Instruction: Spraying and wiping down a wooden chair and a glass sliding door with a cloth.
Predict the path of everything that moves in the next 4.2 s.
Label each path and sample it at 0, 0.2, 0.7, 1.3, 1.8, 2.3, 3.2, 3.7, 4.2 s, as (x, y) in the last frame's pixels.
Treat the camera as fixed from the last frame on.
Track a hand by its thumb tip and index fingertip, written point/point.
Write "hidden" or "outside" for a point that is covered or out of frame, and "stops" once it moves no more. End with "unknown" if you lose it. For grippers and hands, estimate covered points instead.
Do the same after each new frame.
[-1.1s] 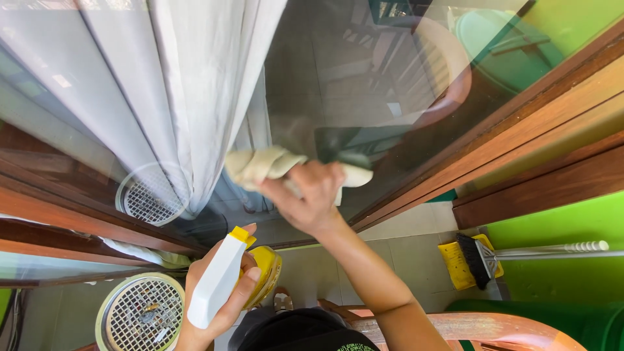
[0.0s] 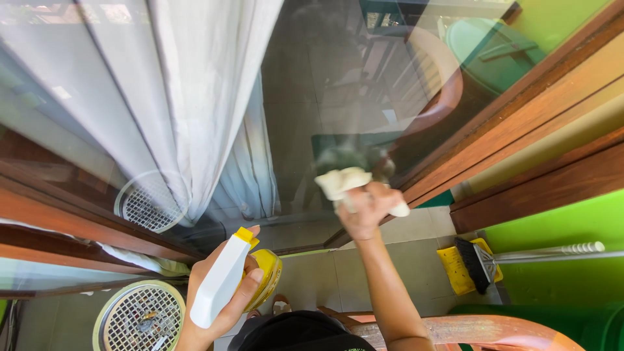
yellow spray bottle with white trigger head: (234, 276) (234, 277) (225, 282) (210, 286) (188, 292) (179, 297) (202, 290) (202, 288) (204, 278)
cream cleaning cloth: (351, 185) (406, 151) (261, 183) (254, 136) (287, 182) (165, 170) (237, 184) (366, 172) (267, 189)
left hand: (258, 277)/(259, 235) (257, 279)/(259, 237) (253, 279)/(251, 240) (238, 282)/(235, 243) (219, 286)/(213, 246) (208, 289)/(205, 249) (226, 289)/(225, 244) (226, 286)/(223, 243) (228, 282)/(224, 239)
right hand: (345, 195)/(347, 187) (404, 158)/(422, 152) (245, 192)/(250, 195) (229, 144)/(229, 148) (282, 186)/(282, 193) (143, 178)/(131, 179) (218, 192)/(217, 192) (367, 181)/(376, 176) (258, 194)/(258, 200)

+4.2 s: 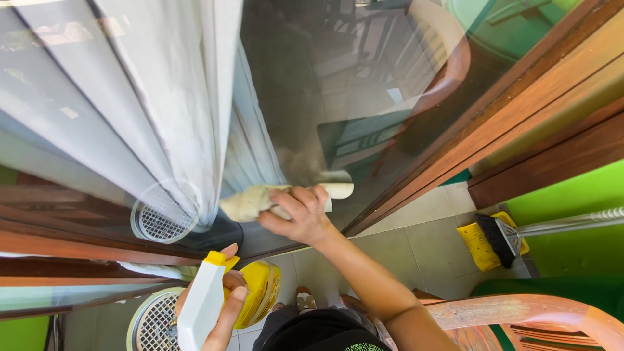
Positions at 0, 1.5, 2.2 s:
yellow spray bottle with white trigger head: (218, 296) (227, 287) (218, 289)
cream cleaning cloth: (271, 199) (368, 142) (432, 126)
left hand: (242, 297)/(233, 255) (250, 283)/(241, 244) (245, 290)/(235, 248)
right hand: (262, 205)/(263, 211) (352, 149)/(373, 152) (411, 138)/(449, 129)

